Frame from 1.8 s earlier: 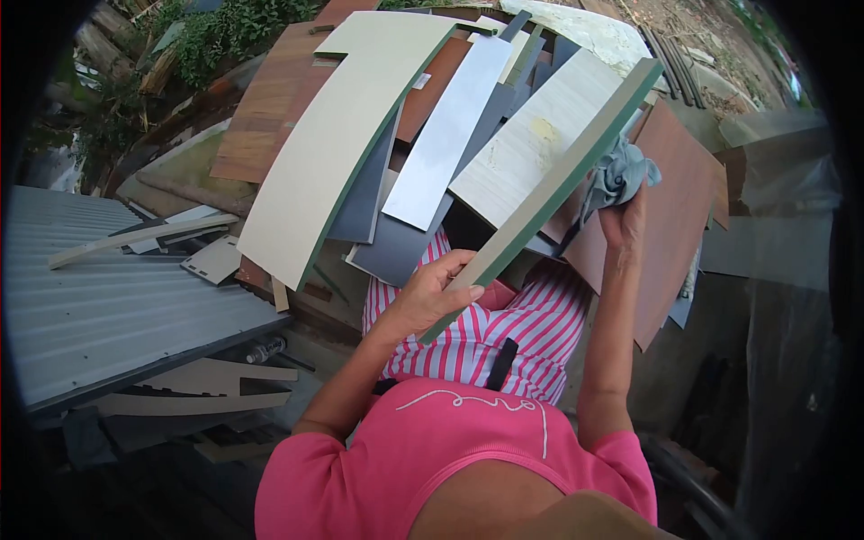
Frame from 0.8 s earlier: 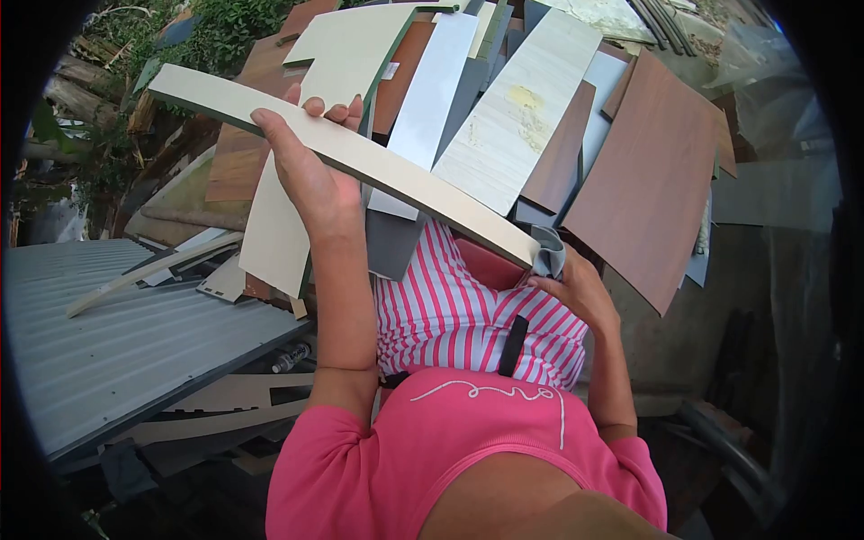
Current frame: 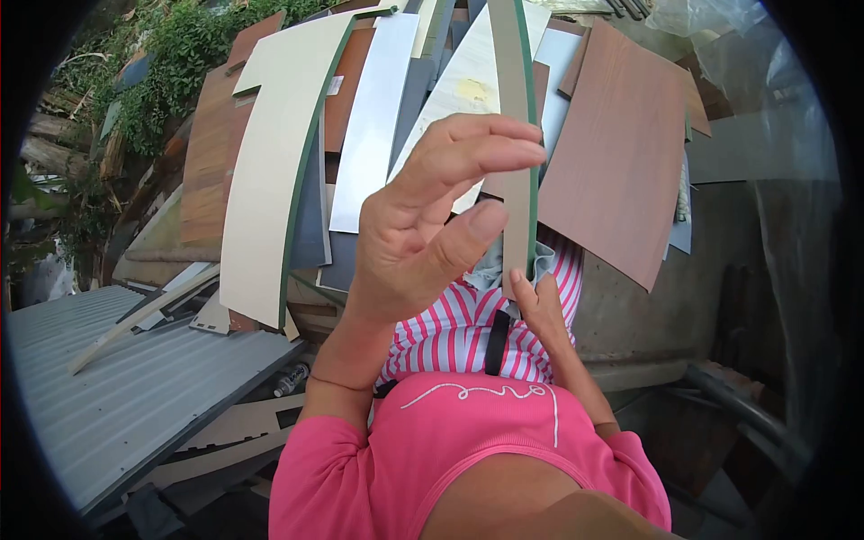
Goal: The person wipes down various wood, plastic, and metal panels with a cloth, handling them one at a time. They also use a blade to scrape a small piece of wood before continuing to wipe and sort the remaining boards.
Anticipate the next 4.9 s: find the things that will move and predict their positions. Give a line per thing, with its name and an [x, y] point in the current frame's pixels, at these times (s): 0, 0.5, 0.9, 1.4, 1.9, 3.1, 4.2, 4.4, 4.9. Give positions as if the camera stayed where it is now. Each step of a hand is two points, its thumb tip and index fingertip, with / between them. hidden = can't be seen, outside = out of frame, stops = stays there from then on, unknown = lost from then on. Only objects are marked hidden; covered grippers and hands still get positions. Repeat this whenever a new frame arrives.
blue-grey cloth: [497, 267] [510, 244] [518, 258] [514, 258] [533, 229] [506, 220] [530, 59] [490, 91] [430, 202]
glossy white plank: [373, 119] [373, 119] [373, 119] [373, 119] [373, 119] [344, 129] [436, 183] [438, 163] [344, 167]
left hand: [504, 236]/[529, 146] outside outside/[557, 504] [525, 539]/[584, 467] [430, 214]/[437, 224] [386, 212]/[342, 176] [422, 343]/[398, 280] [417, 313]/[437, 262] [350, 184]/[372, 158]
right hand: [512, 274]/[508, 270] [520, 206]/[520, 238] [523, 244]/[534, 267] [513, 251]/[529, 268] [543, 223]/[534, 233] [519, 223]/[511, 219] [516, 36]/[477, 37] [487, 81]/[459, 76] [414, 213]/[408, 187]

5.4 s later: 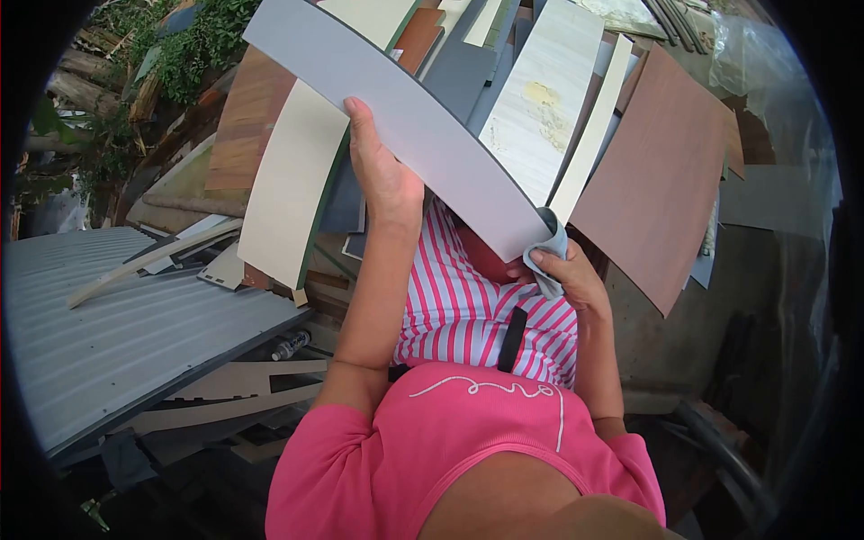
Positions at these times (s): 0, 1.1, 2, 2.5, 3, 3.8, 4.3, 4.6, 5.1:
blue-grey cloth: [548, 256] [496, 267] [436, 253] [435, 256] [444, 179] [396, 51] [401, 50] [505, 79] [575, 91]
glossy white plank: [405, 124] [549, 131] [531, 115] stops
large cream notched panel: [297, 162] [297, 162] [297, 162] [297, 162] [297, 162] [287, 144] [286, 131] [340, 138] [377, 171]
left hand: [348, 101]/[373, 84] [516, 151]/[508, 130] [339, 244]/[345, 238] [334, 246]/[343, 239] [261, 308]/[290, 285] [250, 248]/[269, 233] [228, 262]/[241, 242] [232, 270]/[249, 241] [263, 256]/[275, 232]
right hand: [526, 259]/[516, 243] [483, 248]/[463, 258] [419, 248]/[418, 245] [417, 253]/[416, 251] [431, 178]/[424, 185] [371, 38]/[379, 44] [383, 32]/[388, 43] [491, 52]/[488, 67] [555, 81]/[571, 74]

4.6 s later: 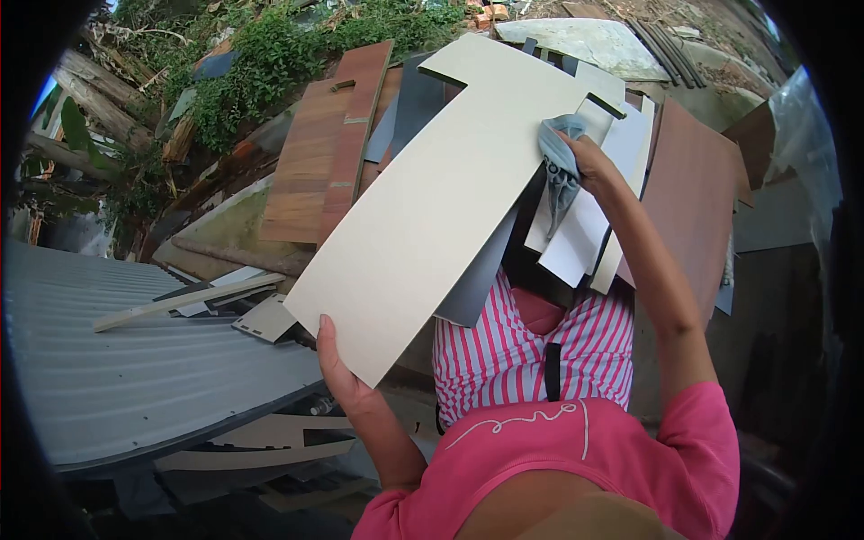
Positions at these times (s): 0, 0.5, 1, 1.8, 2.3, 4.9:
blue-grey cloth: [560, 151] [621, 162] [447, 216] [523, 95] [552, 66] hidden
large cream notched panel: [439, 202] [478, 225] [478, 234] [486, 233] [493, 223] [475, 171]
left hand: [322, 318]/[335, 292] [356, 307]/[362, 286] [348, 312]/[362, 287] [363, 328]/[386, 312] [379, 330]/[395, 319] [315, 254]/[333, 238]
right hand: [549, 127]/[544, 140] [608, 156]/[615, 146] [472, 242]/[451, 206] [536, 115]/[531, 101] [555, 78]/[557, 72] outside

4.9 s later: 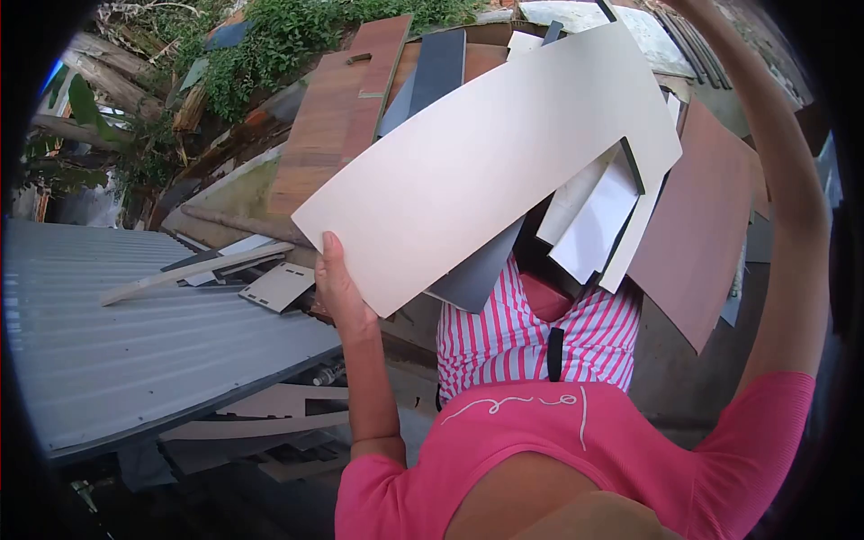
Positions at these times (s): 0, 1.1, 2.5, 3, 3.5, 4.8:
blue-grey cloth: hidden [608, 91] [680, 173] [690, 121] [667, 155] [507, 174]
large cream notched panel: [493, 155] [496, 186] [552, 207] [567, 187] [560, 193] [560, 193]
dark grey rectangular plank: [439, 74] [439, 74] [439, 74] [439, 74] [424, 157] [504, 212]
left hand: [325, 235]/[344, 217] [356, 258]/[378, 244] [443, 318]/[460, 307] [502, 302]/[515, 316] [399, 260]/[411, 261] [336, 284]/[353, 251]
right hand: outside [609, 111]/[613, 90] [677, 158]/[671, 162] [683, 121]/[691, 119] [680, 156]/[670, 154] [519, 207]/[502, 167]

